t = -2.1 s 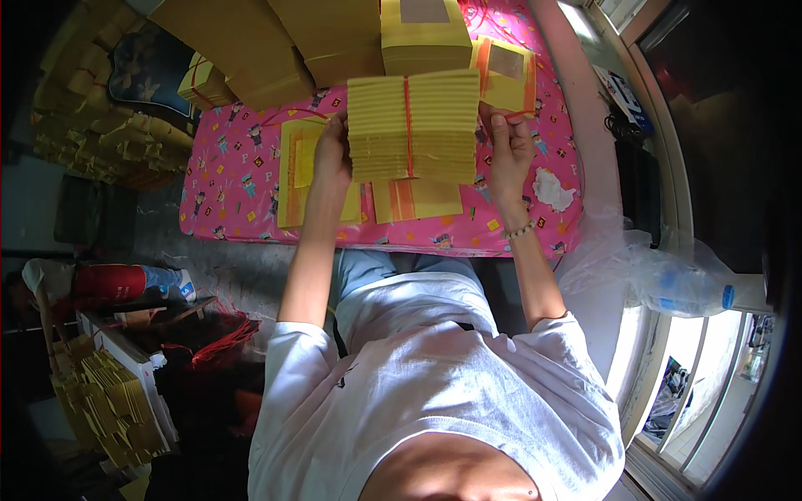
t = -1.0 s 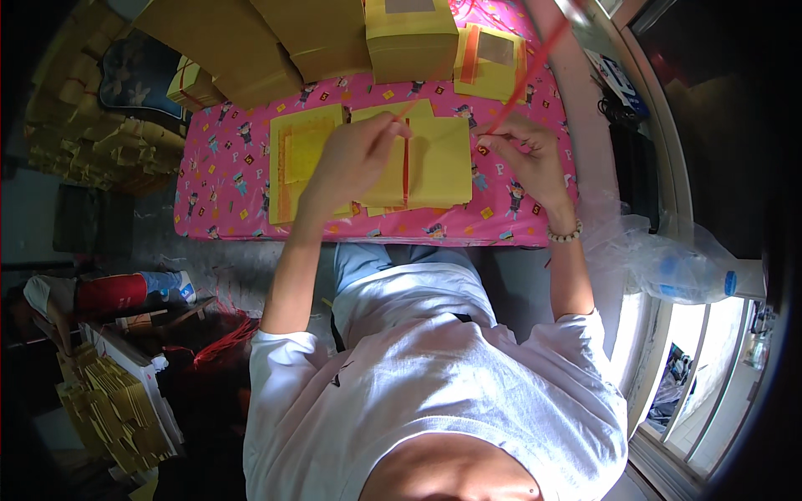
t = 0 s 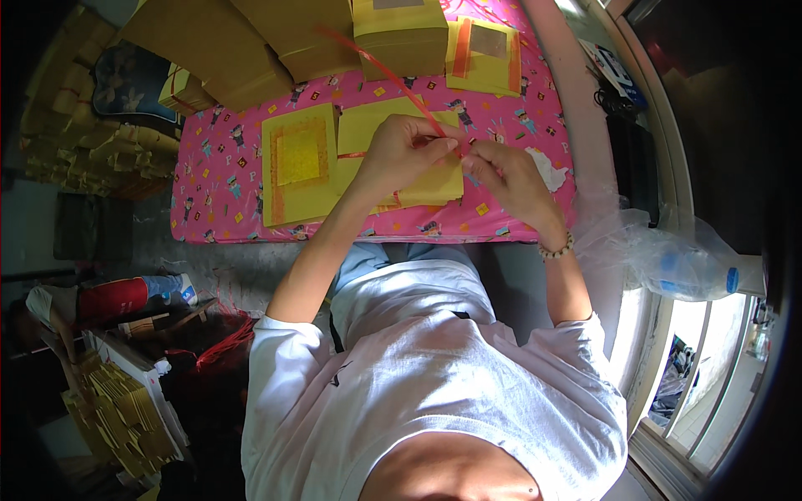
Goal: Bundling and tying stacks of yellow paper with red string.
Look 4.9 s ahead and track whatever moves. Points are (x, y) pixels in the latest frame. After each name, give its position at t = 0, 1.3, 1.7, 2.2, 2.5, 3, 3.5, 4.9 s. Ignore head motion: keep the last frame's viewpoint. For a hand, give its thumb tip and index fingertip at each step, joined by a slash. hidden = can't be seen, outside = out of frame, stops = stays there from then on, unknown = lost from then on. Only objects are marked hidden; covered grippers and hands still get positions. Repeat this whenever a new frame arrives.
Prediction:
red string: (441, 135) (444, 144) (432, 149) (444, 138) (442, 143) (458, 143) (451, 141) (458, 165)
left hand: (453, 139)/(464, 135) (440, 149)/(447, 140) (415, 144)/(419, 142) (442, 140)/(448, 143) (432, 137)/(441, 139) (438, 133)/(446, 128) (448, 142)/(452, 138) (437, 159)/(451, 152)
right hand: (470, 161)/(474, 162) (474, 147)/(497, 145) (475, 162)/(492, 169) (476, 157)/(487, 166) (474, 160)/(486, 168) (480, 161)/(496, 161) (452, 140)/(472, 137) (454, 162)/(456, 148)

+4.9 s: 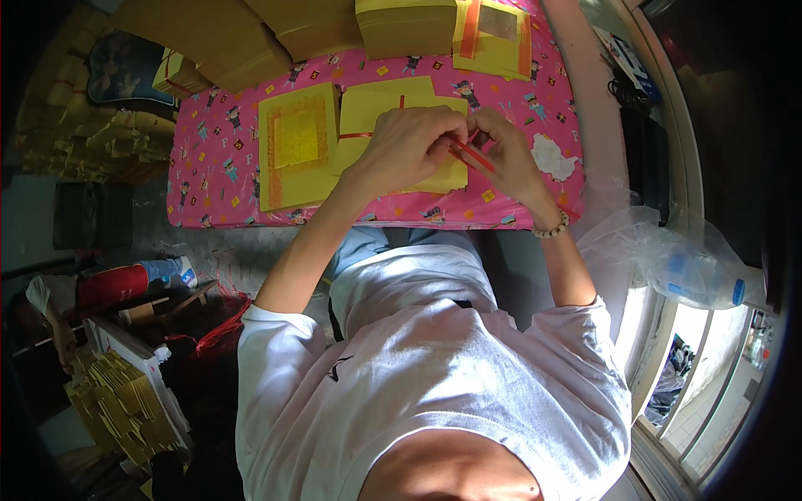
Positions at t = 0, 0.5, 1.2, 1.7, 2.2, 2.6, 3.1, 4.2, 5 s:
bundle of folded yellow paper: (417, 153) (417, 153) (417, 153) (417, 153) (399, 141) (409, 135) stops
red string: (464, 149) (455, 142) (451, 134) (437, 138) (407, 137) stops
left hand: (441, 142)/(456, 136) (441, 134)/(462, 114) (425, 142)/(430, 137) (411, 145)/(408, 143) (331, 146)/(338, 120) (305, 123)/(351, 122) (326, 116)/(349, 102) (330, 99)/(336, 83) (318, 92)/(335, 81)
right hand: (459, 146)/(461, 132) (467, 124)/(456, 122) (478, 131)/(479, 120) (481, 134)/(483, 127) (457, 177)/(467, 130) (465, 124)/(465, 112) (482, 87)/(464, 79) (462, 79)/(439, 70) (452, 65)/(417, 72)

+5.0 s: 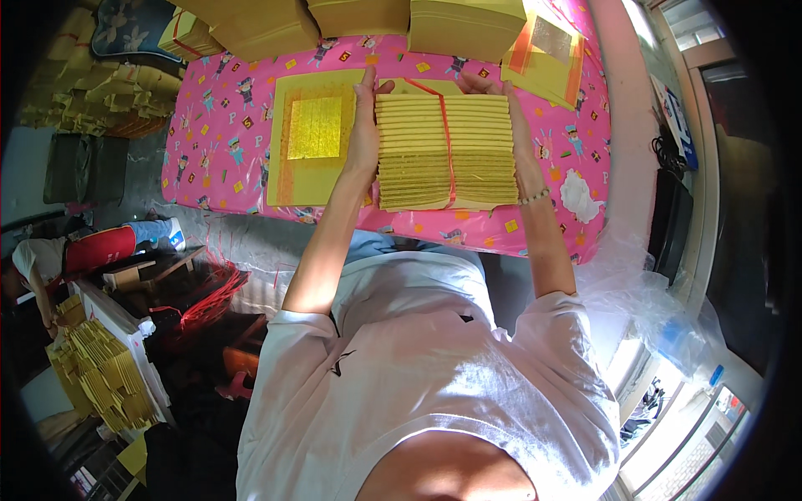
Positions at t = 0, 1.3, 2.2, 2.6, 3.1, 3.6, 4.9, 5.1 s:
bundle of folded yellow paper: (446, 152) (438, 129) stops
red string: (449, 148) (439, 122) (439, 131) stops
left hand: (355, 83)/(372, 69) (356, 109)/(381, 96) (375, 80)/(373, 72) (388, 90)/(385, 75) (392, 90)/(383, 80) (392, 94)/(381, 78) (377, 93)/(365, 92) (378, 93)/(366, 92)
right hand: (506, 82)/(464, 78) (512, 116)/(491, 103) (505, 92)/(494, 75) (495, 97)/(482, 79) (473, 81)/(465, 85) (476, 82)/(475, 91) (488, 91)/(468, 84) (487, 91)/(469, 85)

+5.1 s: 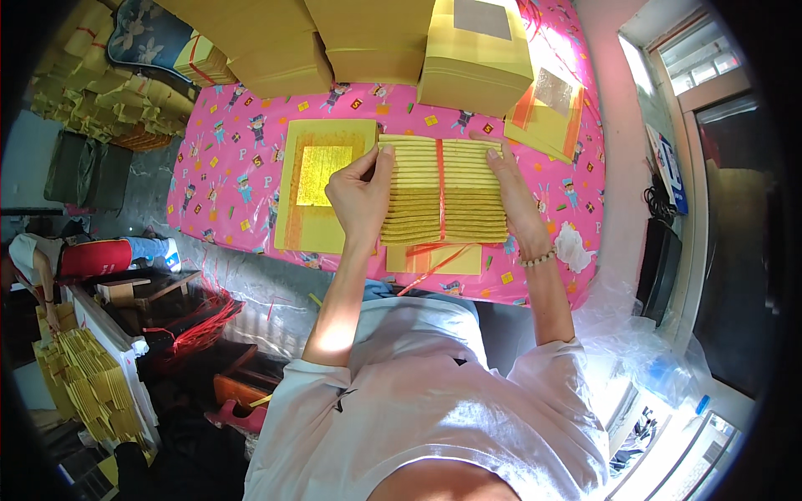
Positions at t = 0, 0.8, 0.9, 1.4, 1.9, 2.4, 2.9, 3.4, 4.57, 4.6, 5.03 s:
bundle of folded yellow paper: (442, 190) (442, 188) (444, 187) (447, 184) (342, 172) (163, 148) (179, 111) (183, 107) (185, 116) stops
red string: (441, 193) (442, 194) (444, 193) (448, 198) (348, 187) (177, 127) (192, 92) (188, 86) (184, 102) stops
left hand: (388, 149)/(375, 145) (403, 155)/(389, 129) (390, 147)/(387, 127) (376, 154)/(392, 130) (333, 209)/(284, 143) (161, 165)/(177, 148) (172, 119)/(186, 107) (168, 118)/(184, 114) (413, 259)/(410, 252) stops
right hand: (491, 150)/(474, 143) (483, 156)/(479, 133) (493, 155)/(487, 134) (477, 230)/(498, 187) (414, 122)/(418, 97) (415, 183)/(407, 169) (516, 223)/(513, 216) (492, 240)/(490, 229) (465, 257)/(467, 249) stops

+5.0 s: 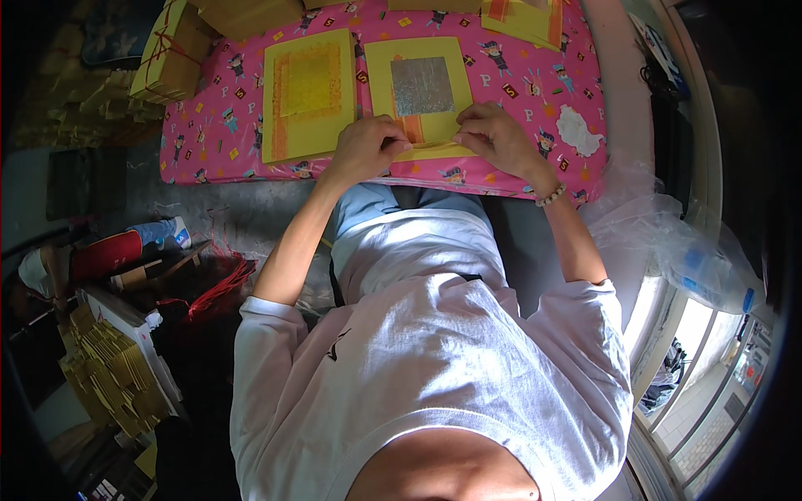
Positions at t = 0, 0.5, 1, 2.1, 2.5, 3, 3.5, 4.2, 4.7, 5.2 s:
yellow paper sheets with silver foil: (420, 94) (420, 93) (434, 60) (452, 86) (444, 84) (446, 84) (447, 82) (452, 87) (455, 89) (443, 86)
left hand: (407, 148)/(401, 146) (421, 155)/(416, 139) (392, 99)/(399, 78) (425, 93)/(417, 59) (433, 69)/(427, 53) (435, 69)/(431, 58) (432, 68)/(437, 60) (435, 76)/(424, 53) (439, 75)/(429, 57) (434, 60)/(429, 51)
right hand: (461, 141)/(463, 134) (461, 138)/(463, 130) (466, 102)/(483, 61) (444, 107)/(450, 71) (455, 67)/(448, 67) (458, 64)/(447, 66) (459, 64)/(449, 64) (458, 82)/(458, 61) (467, 74)/(459, 66) (457, 60)/(445, 58)

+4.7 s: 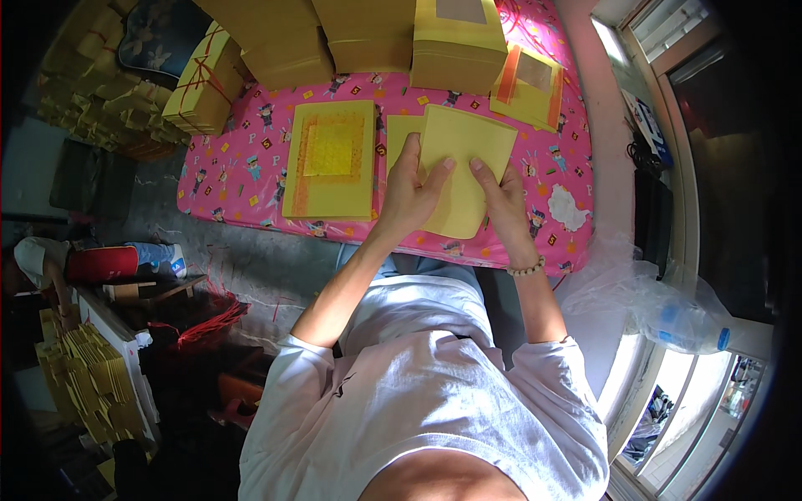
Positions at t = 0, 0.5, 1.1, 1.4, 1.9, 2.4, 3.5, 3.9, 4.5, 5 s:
yellow paper sheets with silver foil: (461, 169) (451, 166) (447, 166) (447, 168) (449, 166) (456, 185) (435, 194) (432, 194) (430, 184) (441, 212)
left hand: (451, 161)/(444, 143) (448, 144)/(443, 133) (442, 141)/(437, 142) (443, 143)/(439, 143) (442, 148)/(434, 138) (444, 176)/(435, 151) (430, 173)/(428, 158) (425, 174)/(422, 156) (418, 164)/(415, 146) (435, 192)/(432, 174)
right hand: (475, 161)/(468, 151) (467, 145)/(456, 142) (462, 142)/(451, 144) (462, 144)/(451, 145) (465, 147)/(453, 145) (470, 181)/(461, 170) (470, 158)/(460, 161) (458, 183)/(449, 191) (450, 209)/(445, 212) (475, 189)/(464, 191)

